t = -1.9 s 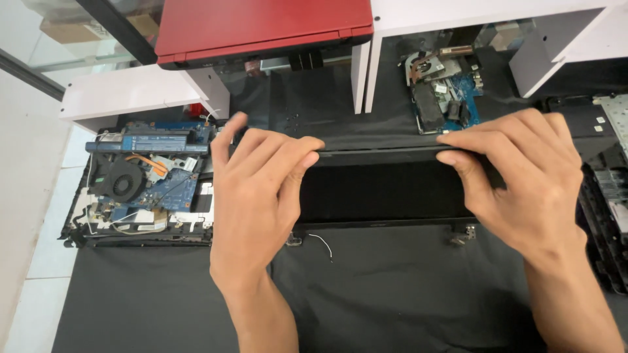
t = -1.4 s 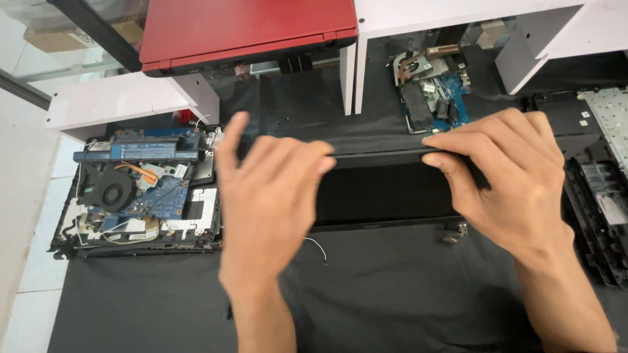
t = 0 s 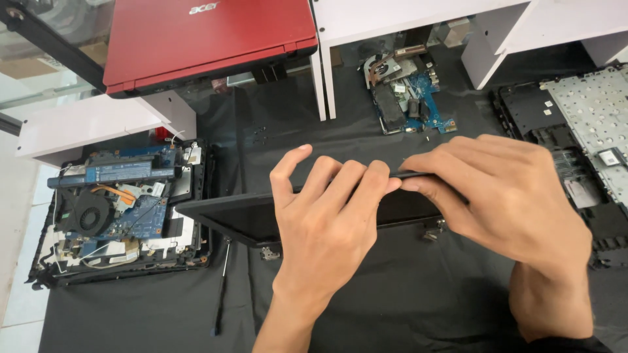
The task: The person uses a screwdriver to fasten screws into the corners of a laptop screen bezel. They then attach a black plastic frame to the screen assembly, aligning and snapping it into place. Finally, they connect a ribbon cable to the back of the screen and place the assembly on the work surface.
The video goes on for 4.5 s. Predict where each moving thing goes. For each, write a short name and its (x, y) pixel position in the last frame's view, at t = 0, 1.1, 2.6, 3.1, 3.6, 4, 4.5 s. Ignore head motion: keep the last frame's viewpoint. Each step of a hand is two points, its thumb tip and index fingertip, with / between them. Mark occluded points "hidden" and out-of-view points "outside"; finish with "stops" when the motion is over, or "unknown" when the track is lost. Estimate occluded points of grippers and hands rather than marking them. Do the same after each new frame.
black laptop screen assembly: (345, 211) (355, 215) (361, 217) (363, 215) (369, 212) (364, 217) (357, 223)
left hand: (392, 174)/(381, 171) (412, 183)/(395, 177) (493, 181)/(477, 181) (464, 191)/(452, 183) (375, 209)/(335, 210) (270, 217)/(245, 218) (180, 231)/(200, 219)
right hand: (413, 186)/(418, 164) (445, 199)/(428, 168) (506, 198)/(486, 171) (502, 197)/(479, 171) (509, 202)/(490, 186) (520, 201)/(501, 187) (518, 201)/(494, 189)

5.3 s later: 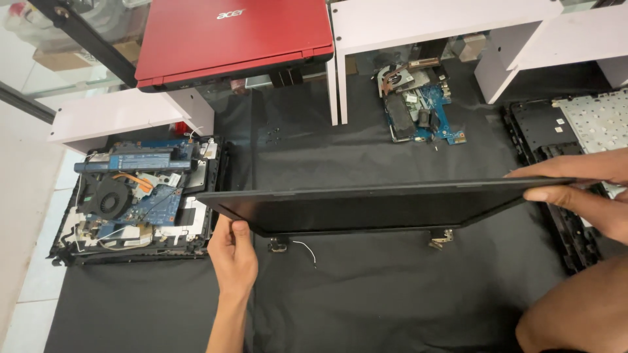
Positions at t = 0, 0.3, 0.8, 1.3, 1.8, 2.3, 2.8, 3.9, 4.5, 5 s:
black laptop screen assembly: (367, 210) (369, 210) (282, 115) (329, 125) (351, 163) (368, 181) (375, 186) (378, 199) (368, 206) (372, 207)
left hand: (240, 216)/(243, 200) (256, 225)/(257, 209) (97, 126)/(117, 147) (165, 68)/(161, 73) (280, 111)/(259, 107) (300, 132)/(285, 129) (428, 142)/(386, 154) (459, 165)/(432, 163) (300, 177)/(268, 173) (286, 161)/(268, 157)
right hand: (522, 198)/(506, 186) (520, 193)/(504, 183) (505, 185)/(509, 172) (433, 186)/(436, 177) (449, 145)/(451, 140) (494, 122)/(474, 118) (520, 138)/(495, 133) (535, 163)/(509, 157) (532, 168)/(509, 158) (537, 183)/(509, 169)

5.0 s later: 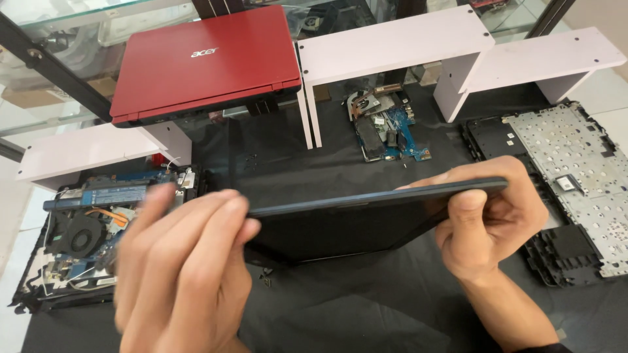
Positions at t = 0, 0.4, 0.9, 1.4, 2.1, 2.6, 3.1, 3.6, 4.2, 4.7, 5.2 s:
black laptop screen assembly: (334, 229) (338, 235) (340, 232) (338, 228) (338, 226) (338, 217) (321, 209) (318, 211) (310, 240) (309, 256) (326, 277)
left hand: (250, 193)/(233, 191) (169, 227)/(150, 217) (176, 231)/(170, 220) (190, 223)/(191, 213) (185, 219)/(204, 210) (213, 208)/(229, 193) (191, 204)/(205, 218) (214, 219)/(194, 221) (186, 263)/(152, 253) (162, 317)/(140, 288) (201, 338)/(168, 302)
right hand: (471, 197)/(455, 185) (486, 207)/(468, 187) (491, 204)/(471, 187) (489, 200)/(473, 192) (488, 200)/(478, 187) (487, 200)/(473, 188) (511, 190)/(481, 184) (480, 171)/(474, 157) (491, 197)/(482, 180) (495, 211)/(477, 194) (486, 220)/(465, 206)

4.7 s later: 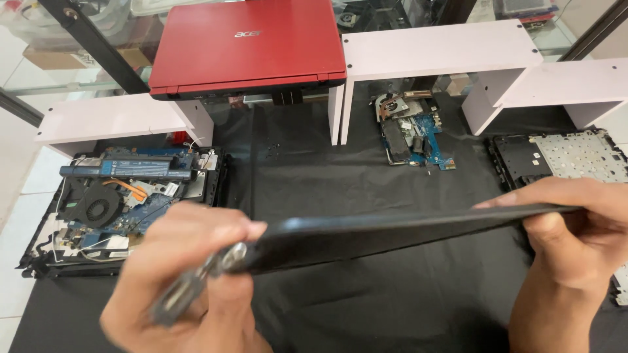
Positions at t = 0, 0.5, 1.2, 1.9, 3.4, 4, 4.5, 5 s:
black laptop screen assembly: (358, 238) (374, 259) (362, 232) (365, 214) (372, 227) (371, 229) (375, 229) (377, 234)
left hand: (243, 273)/(217, 246) (261, 301)/(235, 263) (277, 233)/(252, 222) (285, 218)/(247, 199) (402, 210)/(388, 198) (424, 209)/(413, 198) (401, 218)/(390, 214) (381, 221)/(365, 220)
right hand: (536, 215)/(515, 199) (530, 223)/(505, 208) (521, 208)/(512, 195) (519, 196)/(516, 183) (476, 195)/(490, 176) (475, 206)/(463, 188) (514, 247)/(532, 198) (430, 232)/(402, 199)

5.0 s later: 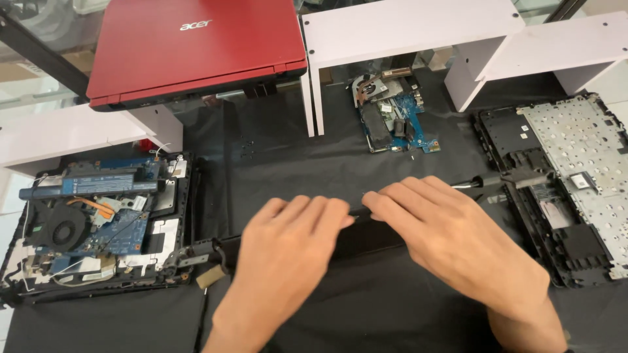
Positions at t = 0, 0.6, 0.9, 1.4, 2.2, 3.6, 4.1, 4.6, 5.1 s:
black laptop screen assembly: (348, 235) (347, 240) (344, 237) (343, 244) (341, 250) (340, 252) (340, 252) (335, 250) (334, 249)
left hand: (350, 222)/(333, 223) (332, 246)/(314, 245) (332, 239)/(310, 242) (330, 240)/(312, 248) (337, 251)/(313, 257) (331, 253)/(319, 253) (330, 254)/(320, 256) (237, 272)/(228, 238) (217, 298)/(200, 252)
right hand: (405, 228)/(372, 196) (375, 239)/(374, 225) (363, 237)/(360, 214) (353, 247)/(343, 225) (368, 252)/(354, 241) (367, 252)/(350, 235) (357, 253)/(352, 236) (360, 243)/(355, 221) (359, 241)/(360, 221)

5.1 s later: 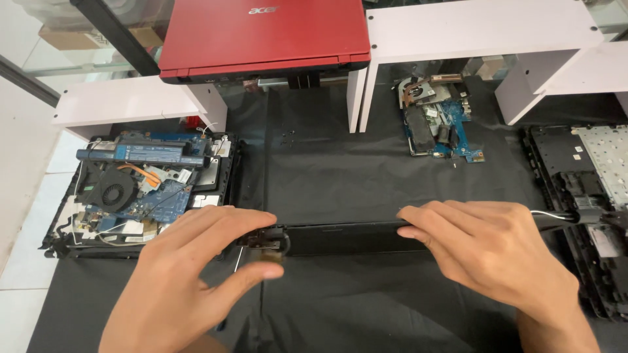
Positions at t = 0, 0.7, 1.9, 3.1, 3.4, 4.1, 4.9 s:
black laptop screen assembly: (388, 237) (388, 235) (398, 211) (396, 218) (394, 219) (399, 208) (416, 208)
left hand: (271, 267)/(260, 222) (273, 243)/(275, 218) (302, 221)/(300, 202) (340, 221)/(349, 202) (327, 223)/(325, 201) (271, 206)/(284, 190) (286, 167)/(289, 169)
right hand: (410, 233)/(414, 213) (409, 231)/(413, 211) (427, 214)/(434, 199) (416, 227)/(424, 209) (416, 228)/(419, 208) (420, 220)/(428, 205) (463, 193)/(477, 188)

